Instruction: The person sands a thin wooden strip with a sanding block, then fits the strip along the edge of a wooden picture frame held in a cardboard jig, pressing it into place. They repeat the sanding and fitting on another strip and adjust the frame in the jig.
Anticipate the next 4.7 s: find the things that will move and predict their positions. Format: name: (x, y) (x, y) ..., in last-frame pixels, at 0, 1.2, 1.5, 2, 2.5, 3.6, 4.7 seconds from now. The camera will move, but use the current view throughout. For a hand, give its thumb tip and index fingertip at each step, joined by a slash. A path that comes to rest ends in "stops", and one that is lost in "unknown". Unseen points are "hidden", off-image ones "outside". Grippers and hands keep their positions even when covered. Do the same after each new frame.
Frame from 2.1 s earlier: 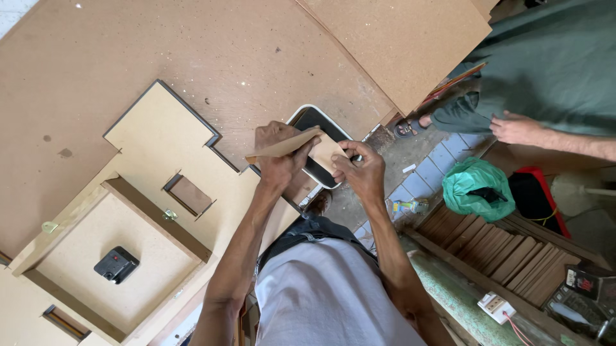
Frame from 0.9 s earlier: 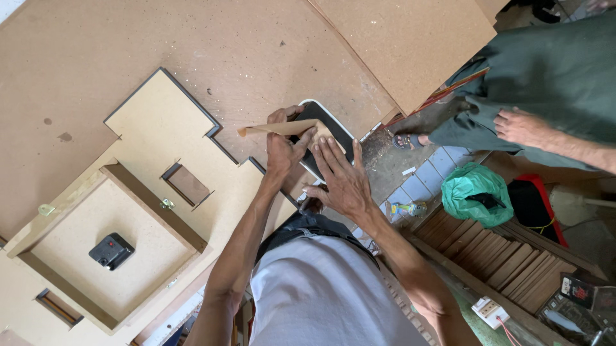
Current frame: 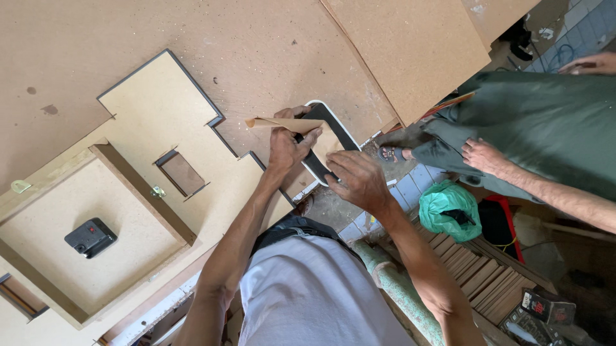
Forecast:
brown paper tape strip: (316, 131) (314, 136) (305, 126) (300, 113) (293, 108) (285, 111) (345, 199)
left hand: (319, 133)/(315, 122) (321, 137)/(309, 120) (318, 134)/(315, 124) (308, 111)/(303, 110) (282, 86)/(280, 85) (321, 195)/(317, 130) (325, 188)/(344, 171)
right hand: (329, 174)/(328, 164) (322, 195)/(329, 177) (295, 188)/(317, 141) (289, 178)/(309, 128) (289, 190)/(304, 145) (319, 162)/(330, 159) (366, 238)/(367, 240)

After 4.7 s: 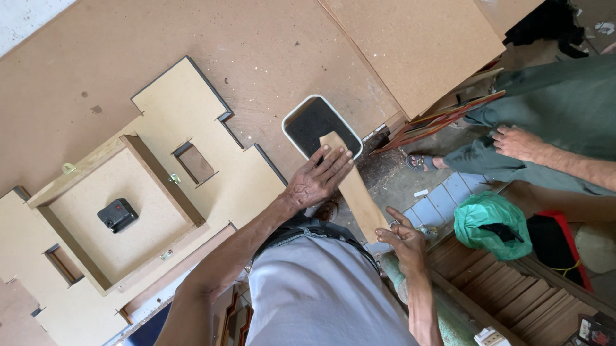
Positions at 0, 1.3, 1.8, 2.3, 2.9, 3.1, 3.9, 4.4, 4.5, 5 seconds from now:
brown paper tape strip: (355, 190) (337, 150) (353, 176) (363, 194) (354, 187) (289, 201) (150, 249) stops
left hand: (333, 178)/(351, 160) (294, 128)/(309, 111) (339, 183)/(337, 133) (326, 168)/(338, 142) (332, 199)/(336, 158) (301, 255)/(305, 225) (112, 273)/(104, 276) (112, 269)/(102, 271) stops
right hand: (380, 233)/(382, 235) (374, 191)/(374, 185) (387, 214)/(389, 216) (393, 235)/(397, 238) (380, 219)/(382, 215) (313, 253)/(316, 246) (189, 220)/(196, 215) (195, 218)/(201, 210) stops

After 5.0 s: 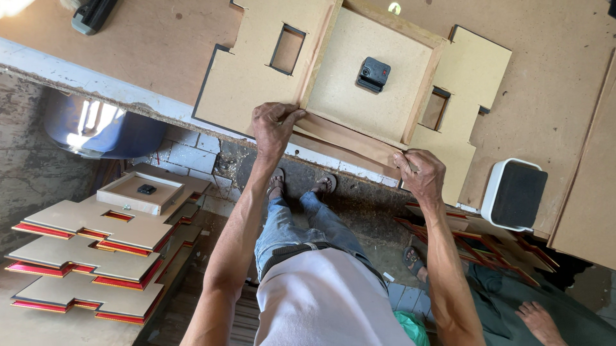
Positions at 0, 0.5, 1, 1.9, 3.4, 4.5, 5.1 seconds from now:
brown paper tape strip: (347, 138) (345, 143) (347, 141) (327, 133) (332, 143) (336, 142) (349, 144)
left hand: (303, 111)/(297, 109) (299, 114)/(295, 113) (302, 116)/(295, 113) (305, 112)/(297, 107) (289, 124)/(297, 112) (308, 151)/(310, 129) (311, 153)/(305, 129)
right hand: (396, 155)/(401, 157) (396, 156)/(402, 160) (399, 156)/(407, 157) (320, 120)/(333, 109) (382, 153)/(380, 147) (354, 181)/(363, 153) (387, 183)/(394, 161)

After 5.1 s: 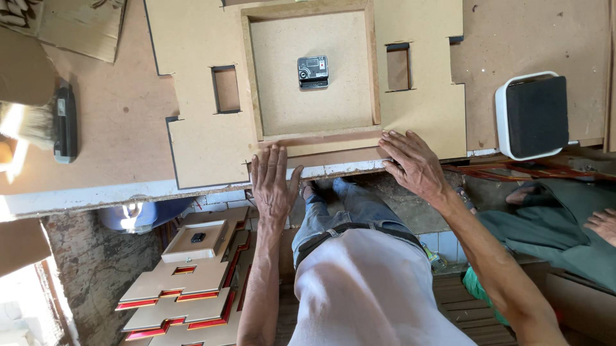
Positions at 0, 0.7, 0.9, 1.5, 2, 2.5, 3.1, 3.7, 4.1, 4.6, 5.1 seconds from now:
brown paper tape strip: (329, 144) (323, 139) (322, 139) (310, 150) (317, 148) (322, 144) (322, 142) (316, 142) (318, 142) (319, 132) (339, 127)
left hand: (299, 168)/(281, 150) (271, 135)/(277, 123) (271, 135)/(277, 125) (377, 135)/(376, 120) (385, 123)/(370, 114) (386, 133)/(386, 113) (387, 130)/(386, 116) (385, 128)/(380, 114) (390, 122)/(382, 114) (384, 108)/(382, 99) (308, 125)/(276, 100)
right hand: (385, 165)/(381, 141) (388, 158)/(385, 138) (387, 159)/(384, 138) (378, 156)/(378, 141) (402, 140)/(409, 121) (384, 147)/(388, 129) (385, 149)/(387, 133) (382, 151)/(386, 132) (380, 146)/(386, 124) (371, 122)/(389, 97) (375, 116)/(378, 107)

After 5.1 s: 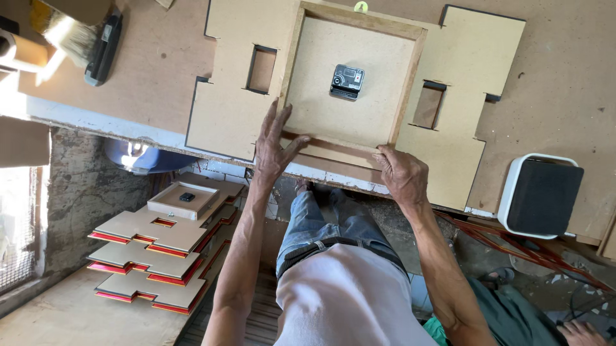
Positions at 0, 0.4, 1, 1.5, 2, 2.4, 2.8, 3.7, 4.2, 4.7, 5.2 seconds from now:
brown paper tape strip: (336, 153) (319, 152) (314, 145) (317, 141) (293, 74) (289, 37) stops
brown paper tape strip: hidden hidden hidden hidden hidden hidden hidden (370, 218) (420, 277) (465, 252) (493, 227)
wooden wall clock frame with notched panel: (346, 84) (330, 85) (325, 77) (352, 88) (344, 41) (380, 42) stops
left hand: (308, 141)/(286, 107) (319, 147)/(295, 120) (267, 127)/(258, 105) (293, 107)/(280, 86) (294, 4)/outside outside outside (354, 210)/(366, 206) (399, 263)/(410, 259) (462, 255)/(477, 252) (496, 212)/(511, 209)
right hand: (373, 155)/(379, 148) (349, 159)/(375, 154) (353, 153)/(377, 149) (350, 164)/(366, 162) (296, 121)/(319, 100) (301, 111)/(327, 87) (301, 121)/(315, 108) (369, 226)/(382, 216) (448, 297)/(458, 291) (472, 270)/(479, 262) (484, 251)/(497, 235)

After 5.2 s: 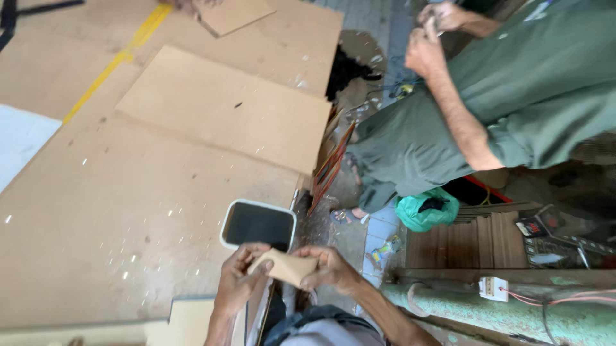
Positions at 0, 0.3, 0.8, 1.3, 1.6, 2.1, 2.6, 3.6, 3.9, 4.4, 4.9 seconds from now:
brown paper tape strip: (286, 267) (285, 265) (255, 244) (254, 227) (231, 220) (240, 218) (238, 213) (240, 214) (252, 212) (299, 230) (309, 239)
left hand: (272, 264)/(270, 250) (266, 272)/(266, 251) (248, 239)/(236, 233) (249, 222)/(236, 209) (278, 227)/(266, 205) (300, 253)/(284, 218) (285, 255)/(257, 210) (297, 241)/(267, 209) (295, 243)/(265, 208) (293, 243)/(291, 220) (287, 242)/(280, 216)
right hand: (305, 282)/(294, 259) (306, 268)/(300, 260) (282, 241)/(283, 235) (278, 229)/(286, 229) (279, 227)/(291, 225) (305, 216)/(312, 204) (278, 253)/(273, 220) (282, 228)/(290, 221) (298, 229)/(303, 226) (341, 250)/(343, 249) (353, 258)/(359, 259)

